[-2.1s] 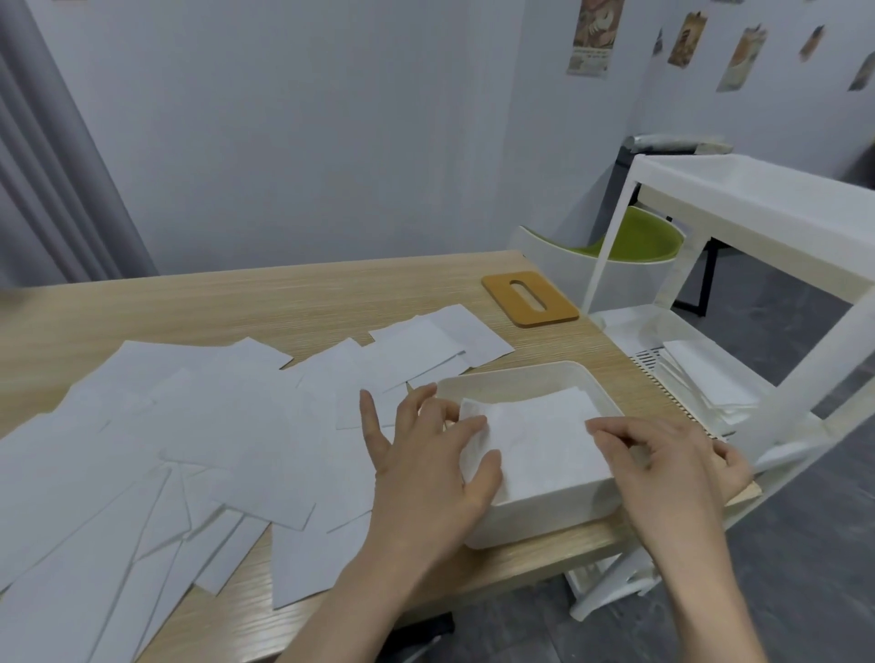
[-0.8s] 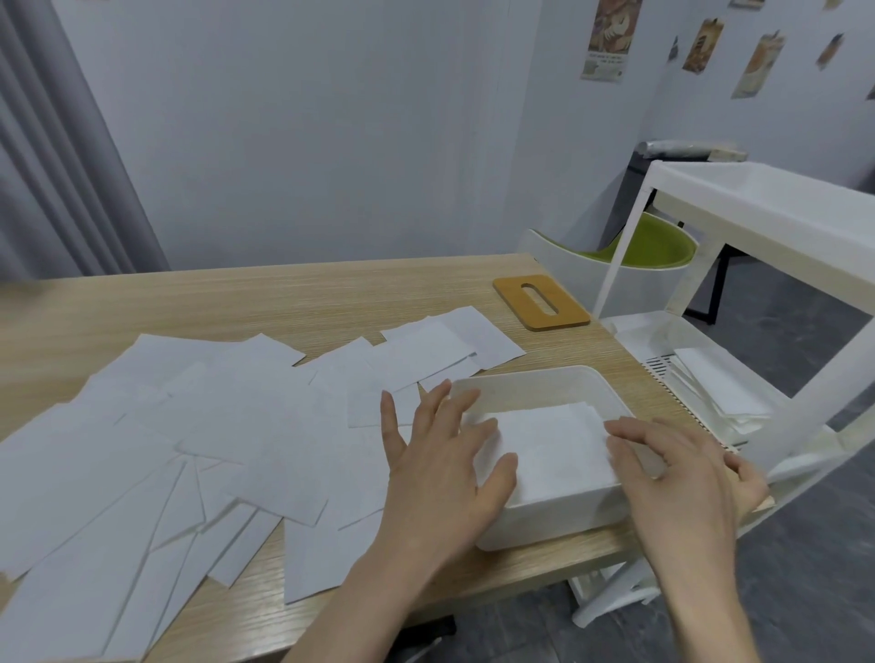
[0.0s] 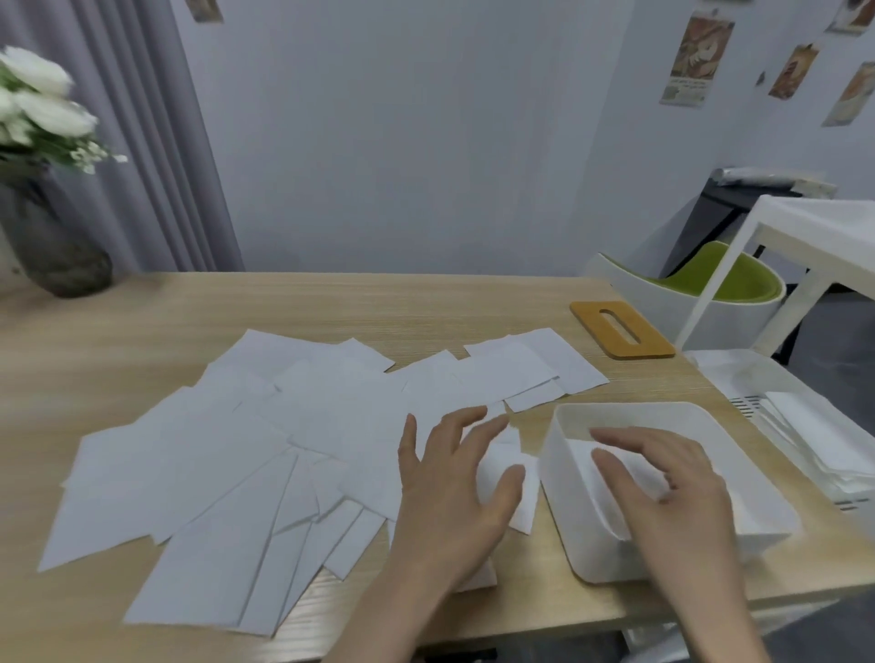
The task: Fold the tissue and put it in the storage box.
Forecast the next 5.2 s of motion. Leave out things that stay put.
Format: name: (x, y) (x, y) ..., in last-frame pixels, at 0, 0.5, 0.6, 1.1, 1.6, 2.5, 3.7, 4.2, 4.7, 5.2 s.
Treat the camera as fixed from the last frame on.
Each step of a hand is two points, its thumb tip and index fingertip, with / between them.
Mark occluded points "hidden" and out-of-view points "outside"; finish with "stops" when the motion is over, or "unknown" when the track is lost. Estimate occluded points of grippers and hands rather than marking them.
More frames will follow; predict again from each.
white tissue stack: (358, 444) (358, 444) (358, 444) (358, 444) (345, 438) (333, 408) (309, 423) (297, 418) (313, 429) (302, 423)
white tissue: (503, 372) (503, 372) (503, 372) (503, 372) (503, 372) (503, 372) (503, 372) (503, 369) (455, 410) (458, 412)
left hand: (520, 467)/(518, 411) (355, 456)/(358, 419) (343, 457)/(347, 422) (341, 465)/(349, 436) (341, 473)/(352, 444) (386, 443)/(395, 433) (332, 442)/(351, 422) (331, 444)/(347, 419) (331, 453)/(331, 415) (329, 449)/(335, 413)
right hand: (596, 459)/(589, 443) (476, 451)/(463, 429) (458, 454)/(446, 434) (405, 525)/(424, 477) (440, 512)/(438, 469) (411, 476)/(416, 484) (442, 421)/(456, 399) (455, 408)/(480, 386) (456, 472)/(447, 462) (475, 415)/(471, 439)

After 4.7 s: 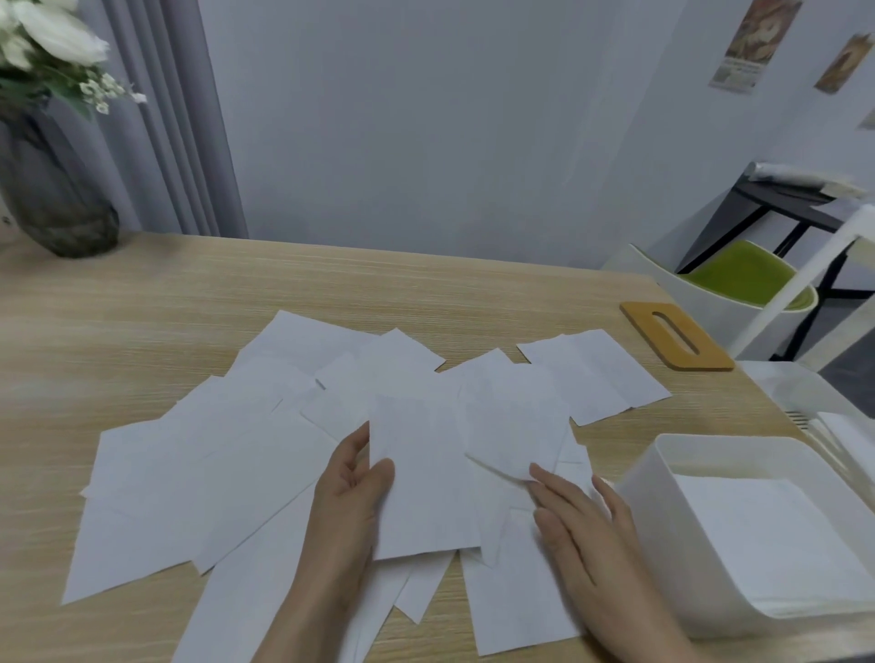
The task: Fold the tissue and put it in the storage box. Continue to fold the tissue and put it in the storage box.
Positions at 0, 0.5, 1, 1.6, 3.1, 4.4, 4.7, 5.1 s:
white tissue stack: (422, 476) (423, 476) (424, 477) (426, 475) (425, 474) (427, 470) (422, 470) (404, 463)
white tissue: (517, 421) (519, 423) (518, 431) (513, 438) (429, 464) hidden hidden hidden
left hand: (390, 469)/(390, 425) (398, 472)/(395, 424) (403, 467)/(394, 426) (400, 466)/(411, 440) (381, 450)/(398, 433) (400, 462)/(411, 442) (385, 469)/(401, 446) (369, 466)/(388, 446)
right hand: (547, 509)/(516, 484) (559, 438)/(551, 463) (544, 463)/(567, 413) (542, 449)/(534, 438) (455, 461)/(456, 468) (450, 473)/(445, 485) (444, 471)/(441, 485) (488, 465)/(488, 444)

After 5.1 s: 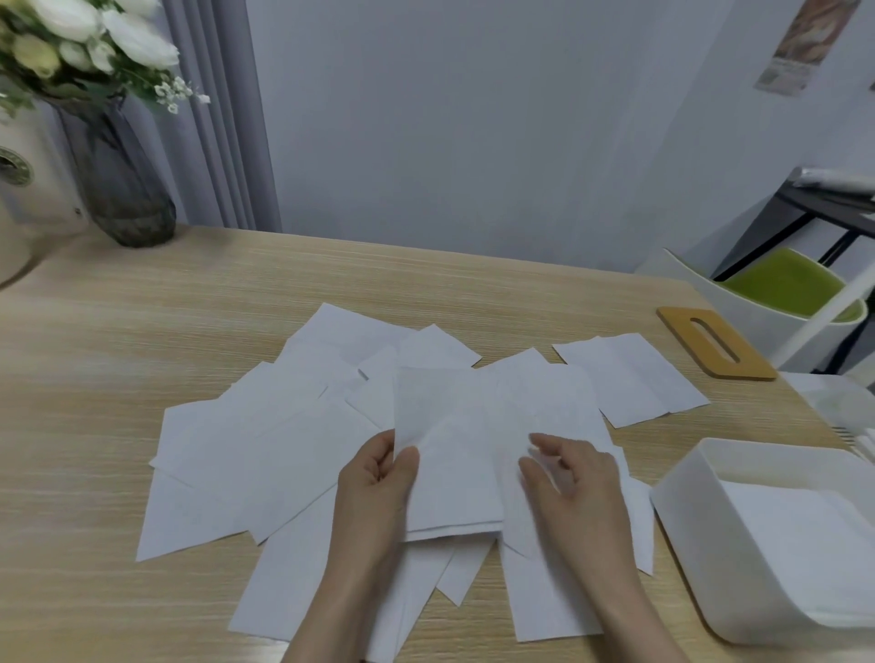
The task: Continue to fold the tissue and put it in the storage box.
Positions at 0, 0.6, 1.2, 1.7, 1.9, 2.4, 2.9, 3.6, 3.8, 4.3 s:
white tissue: (563, 407) (567, 406) (548, 455) (544, 453) (542, 454) (549, 426) (440, 453) hidden hidden hidden
left hand: (413, 453)/(433, 435) (416, 454)/(428, 430) (414, 458)/(430, 433) (414, 457)/(429, 432) (414, 457)/(428, 431) (401, 446)/(426, 430) (394, 441)/(414, 424) (402, 443)/(411, 422) (402, 447)/(410, 420) (418, 437)/(413, 399)
right hand: (527, 460)/(527, 439) (555, 443)/(558, 431) (546, 481)/(536, 477) (538, 461)/(564, 430) (566, 449)/(583, 414) (585, 422)/(580, 428) (475, 445)/(470, 453) (475, 443)/(471, 449) (487, 440)/(492, 419) (489, 453)/(485, 410)

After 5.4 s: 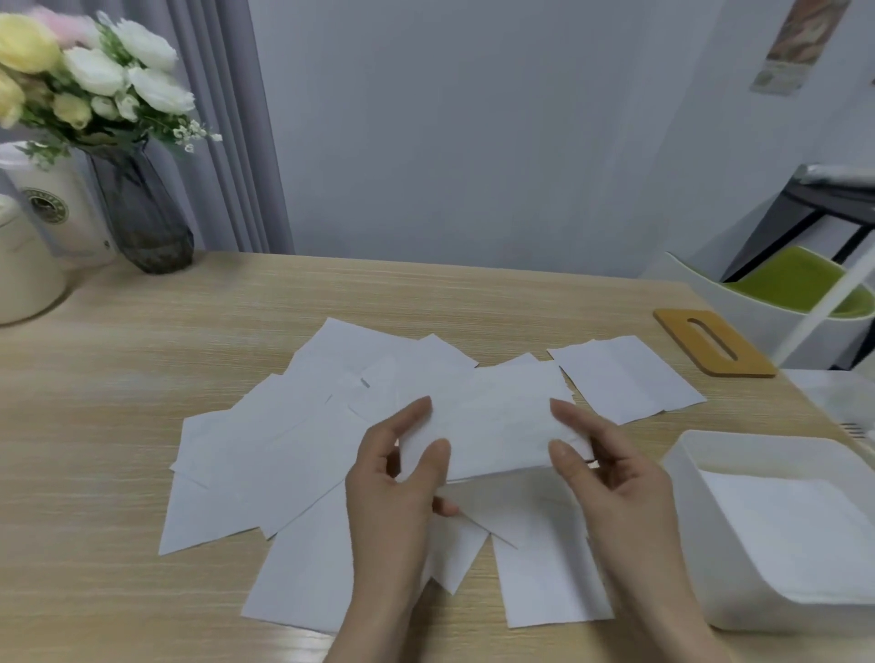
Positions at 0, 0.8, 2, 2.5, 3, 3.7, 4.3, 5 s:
white tissue stack: (495, 433) (865, 515) (813, 535) (798, 532) stops
white tissue stack: hidden (497, 469) (497, 469) (497, 469) (497, 469) (497, 469) (503, 454) (479, 461)
left hand: (441, 441)/(430, 400) (824, 532)/(807, 490) (821, 535)/(758, 506) (775, 503)/(750, 466) (584, 452)/(579, 420) (475, 458)/(457, 411) (469, 437)/(483, 411) (449, 445)/(455, 430)
right hand: (551, 445)/(553, 405) outside (868, 533)/(858, 536) (850, 507)/(822, 490) (693, 454)/(669, 431) (535, 485)/(537, 419) (527, 489)/(532, 431) (511, 460)/(505, 455)

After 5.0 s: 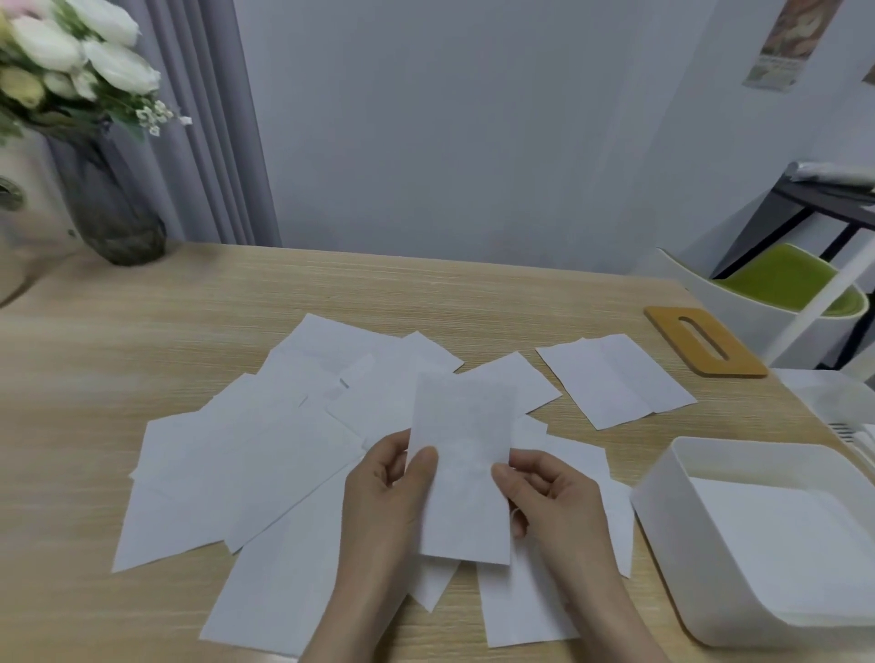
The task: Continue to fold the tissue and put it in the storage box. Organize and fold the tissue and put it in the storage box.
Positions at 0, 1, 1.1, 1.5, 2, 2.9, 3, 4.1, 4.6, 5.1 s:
white tissue stack: (463, 468) (217, 463) (222, 462) (213, 461) (217, 458) (315, 454) (331, 445) (334, 454) stops
white tissue: hidden (320, 428) (320, 428) (320, 428) (275, 449) (307, 424) (294, 446) hidden hidden hidden
white tissue: hidden hidden hidden hidden hidden hidden hidden (400, 409) (400, 409) (422, 410)
left hand: (431, 452)/(438, 436) (161, 459)/(165, 442) (160, 460)/(166, 441) (148, 466)/(150, 440) (149, 467)/(152, 443) (276, 452)/(288, 425) (279, 446)/(290, 429) (274, 448)/(292, 426) (283, 456)/(284, 429) (288, 456)/(290, 428)
right hand: (496, 468)/(490, 462) (354, 433)/(359, 391) (340, 433)/(351, 385) (270, 452)/(270, 384) (261, 437)/(298, 430) (360, 418)/(366, 432) (348, 435)/(355, 450) (357, 447)/(359, 459) (418, 424)/(423, 418) (433, 428)/(459, 393)

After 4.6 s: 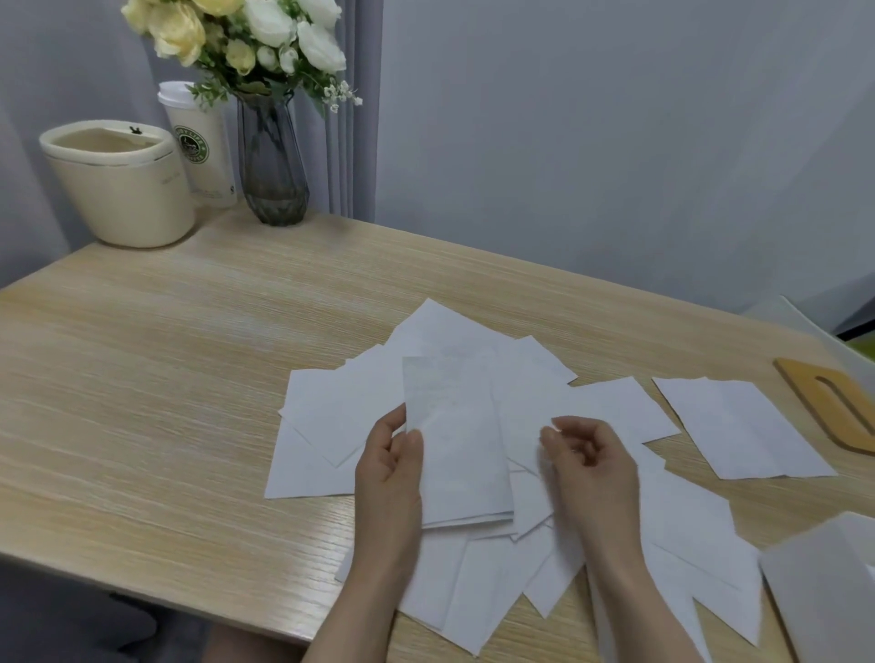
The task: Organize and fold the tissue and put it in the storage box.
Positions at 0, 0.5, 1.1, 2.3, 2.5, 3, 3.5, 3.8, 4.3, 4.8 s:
white tissue stack: (455, 442) (459, 444) (461, 445) (465, 448) (464, 447) (481, 461) (489, 432) (520, 445) (649, 456) outside
white tissue: (533, 410) (540, 415) (579, 409) (467, 442) hidden hidden hidden hidden hidden hidden
left hand: (418, 430)/(423, 405) (422, 432)/(429, 406) (423, 433)/(432, 407) (421, 420)/(434, 404) (432, 438)/(432, 407) (468, 437)/(462, 408) (475, 418)/(442, 385) (471, 412)/(430, 370) (573, 439)/(577, 405) (818, 526)/(829, 489)
right hand: (546, 429)/(552, 424) (550, 436)/(577, 407) (614, 418)/(603, 394) (499, 455)/(486, 430) (499, 458)/(491, 429) (513, 468)/(524, 406) (532, 493)/(541, 452) (576, 486)/(558, 462) (716, 484)/(721, 458) outside

